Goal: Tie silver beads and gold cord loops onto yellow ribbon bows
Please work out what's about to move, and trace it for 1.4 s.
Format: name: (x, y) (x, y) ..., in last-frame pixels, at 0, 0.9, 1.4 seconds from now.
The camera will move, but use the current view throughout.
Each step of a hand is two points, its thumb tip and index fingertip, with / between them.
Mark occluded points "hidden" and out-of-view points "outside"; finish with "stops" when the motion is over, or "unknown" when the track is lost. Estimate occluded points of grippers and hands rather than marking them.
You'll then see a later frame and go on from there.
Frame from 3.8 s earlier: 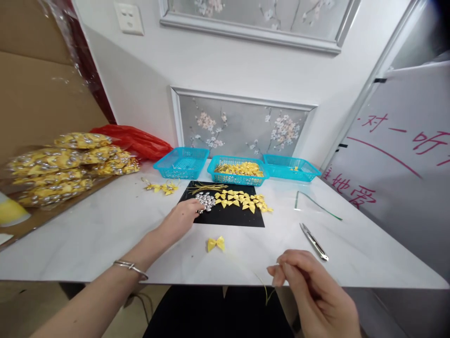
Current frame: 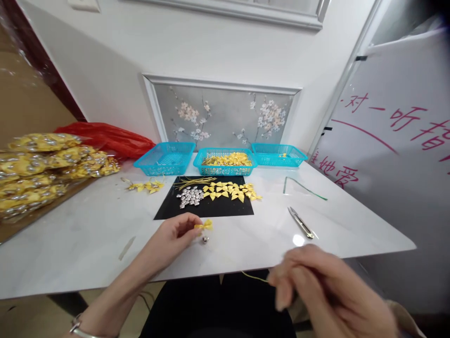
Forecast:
yellow ribbon bow: (205, 225) (210, 248) (210, 249)
silver bead: (205, 238) (202, 261) hidden
thin gold cord: (256, 278) (216, 282) (218, 283)
left hand: (206, 227)/(204, 231) (207, 250)/(206, 252) (205, 252)/(208, 256)
right hand: (297, 264)/(289, 258) (236, 254)/(218, 251) (236, 255)/(218, 255)

